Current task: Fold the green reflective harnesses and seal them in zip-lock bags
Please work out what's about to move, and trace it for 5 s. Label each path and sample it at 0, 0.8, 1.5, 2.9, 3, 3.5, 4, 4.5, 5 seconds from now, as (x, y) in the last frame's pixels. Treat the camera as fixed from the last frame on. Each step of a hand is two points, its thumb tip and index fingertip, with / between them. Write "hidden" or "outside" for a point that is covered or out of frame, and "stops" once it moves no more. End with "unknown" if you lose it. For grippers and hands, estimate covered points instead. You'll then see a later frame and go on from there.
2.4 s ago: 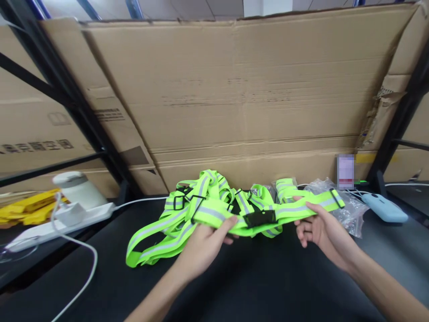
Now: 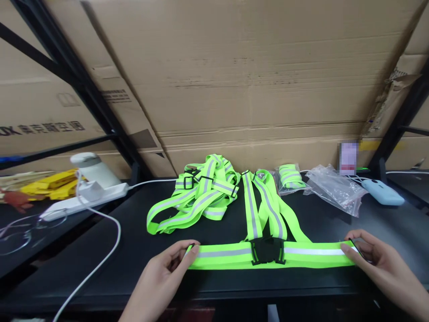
green reflective harness: (268, 233) (268, 235) (276, 227) (271, 221) (270, 221) (271, 222) (269, 222) (272, 221) (272, 222)
left hand: (202, 247)/(200, 247) (215, 238)/(205, 230) (295, 249)/(290, 243) (272, 263)/(284, 262) (273, 264)/(282, 266) (257, 259)/(255, 257) (263, 261)/(258, 231) (263, 259)/(270, 237) (262, 266)/(276, 253)
right hand: (341, 242)/(345, 244) (337, 236)/(335, 227) (336, 223)/(330, 219) (266, 253)/(261, 225) (268, 256)/(261, 230) (276, 255)/(261, 241) (272, 262)/(261, 246) (280, 258)/(267, 246) (289, 253)/(279, 247)

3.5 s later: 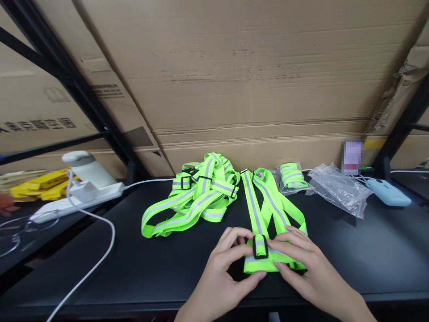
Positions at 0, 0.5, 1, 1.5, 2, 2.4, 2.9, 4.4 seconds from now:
green reflective harness: (273, 225) (272, 225) (275, 224) (275, 224) (276, 226) (277, 226) (276, 238) (268, 237)
left hand: (259, 265)/(257, 263) (265, 267)/(260, 235) (266, 266)/(273, 242) (264, 272)/(279, 259) (263, 271)/(275, 255) (265, 266)/(272, 254) (268, 295)/(272, 278) (259, 164)/(257, 160)
right hand: (279, 261)/(264, 246) (275, 268)/(264, 251) (283, 264)/(269, 250) (293, 259)/(282, 252) (304, 262)/(293, 248) (301, 269)/(291, 253) (291, 294)/(286, 269) (287, 287)/(280, 271)

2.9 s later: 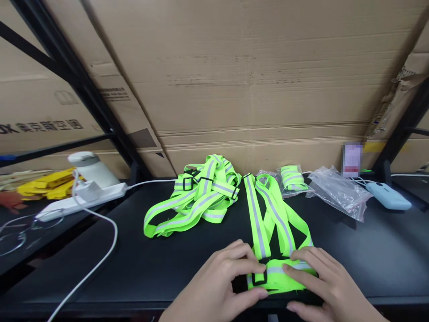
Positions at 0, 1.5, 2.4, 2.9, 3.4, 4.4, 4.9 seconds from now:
left hand: (267, 296)/(271, 279) (260, 166)/(258, 163) unknown
right hand: (290, 295)/(285, 270) (286, 288)/(279, 272) (290, 289)/(282, 277) (289, 277)/(281, 266) (283, 282)/(274, 262) (291, 295)/(276, 270) (290, 288)/(279, 261)

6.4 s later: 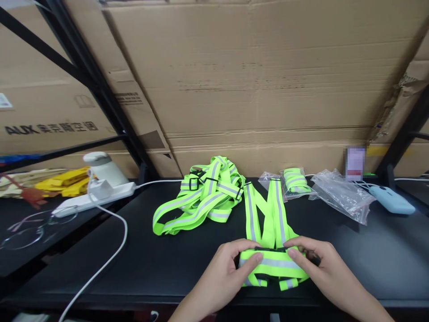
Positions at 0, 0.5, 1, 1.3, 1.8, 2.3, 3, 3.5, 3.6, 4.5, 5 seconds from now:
green reflective harness: (273, 243) (277, 251) (277, 256) (276, 257) (278, 258) (277, 258) (277, 247) (279, 246) (279, 246) (276, 239) (278, 239)
left hand: (261, 254)/(260, 247) (259, 281)/(270, 272) (257, 297)/(269, 289) (256, 299)/(270, 290) (258, 300)/(270, 292) (257, 301)/(270, 291) (268, 273)/(276, 266) (270, 252)/(272, 250) (269, 251)/(271, 251) (267, 273)/(272, 254) (271, 277)/(276, 260)
right hand: (290, 250)/(284, 251) (297, 243)/(303, 244) (292, 247)/(292, 239) (292, 237)/(290, 233) (306, 234)/(309, 214) (297, 320)/(293, 269) (296, 282)/(287, 267) (294, 257)/(288, 248) (294, 256)/(288, 244) (301, 264)/(288, 251) (299, 271)/(293, 262)

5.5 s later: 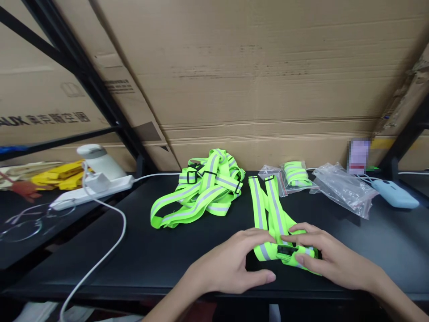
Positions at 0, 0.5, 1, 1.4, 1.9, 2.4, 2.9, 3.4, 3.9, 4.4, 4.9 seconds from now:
green reflective harness: (278, 234) (279, 240) (274, 237) (275, 239) (278, 244) (277, 242) (273, 241) (271, 237) (275, 239) (279, 235) (276, 233)
left hand: (274, 281)/(279, 244) (268, 243)/(272, 235) (261, 236)/(263, 236) (267, 256)/(267, 237) (266, 265)/(270, 246) (262, 242)/(263, 231) (257, 236)/(263, 227) (260, 253)/(264, 236) (268, 241)/(263, 244) (269, 225)/(269, 218) (267, 248)/(275, 226)
right hand: (295, 256)/(282, 241) (291, 247)/(292, 261) (289, 266)/(288, 249) (298, 263)/(285, 247) (296, 247)/(289, 247) (295, 230)/(292, 233) (292, 259)/(285, 236) (291, 238)/(282, 231) (288, 246)/(286, 230) (289, 230)/(288, 229) (289, 234)/(274, 224)

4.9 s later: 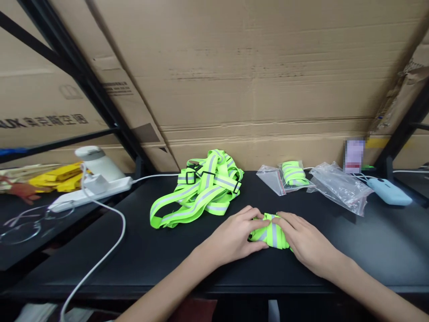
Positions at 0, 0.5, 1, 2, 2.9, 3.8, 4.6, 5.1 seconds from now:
green reflective harness: (273, 232) (280, 209) (288, 214) (302, 200) (305, 201) (303, 207) (297, 214) (296, 214)
clear zip-lock bag: (271, 179) (271, 179) (271, 179) (263, 183) (259, 174) (265, 183) (265, 181) (266, 180)
left hand: (265, 246)/(273, 225) (273, 213)/(279, 203) (275, 214)/(284, 204) (261, 193)/(274, 183) (253, 180)/(253, 185) (266, 196)/(270, 196) (265, 200)/(278, 187) (268, 204)/(284, 189)
right hand: (286, 232)/(271, 223) (275, 203)/(275, 196) (276, 211)/(278, 199) (293, 186)/(294, 178) (298, 183)/(292, 178) (294, 195)/(285, 185) (284, 204)/(278, 191) (284, 199)/(281, 192)

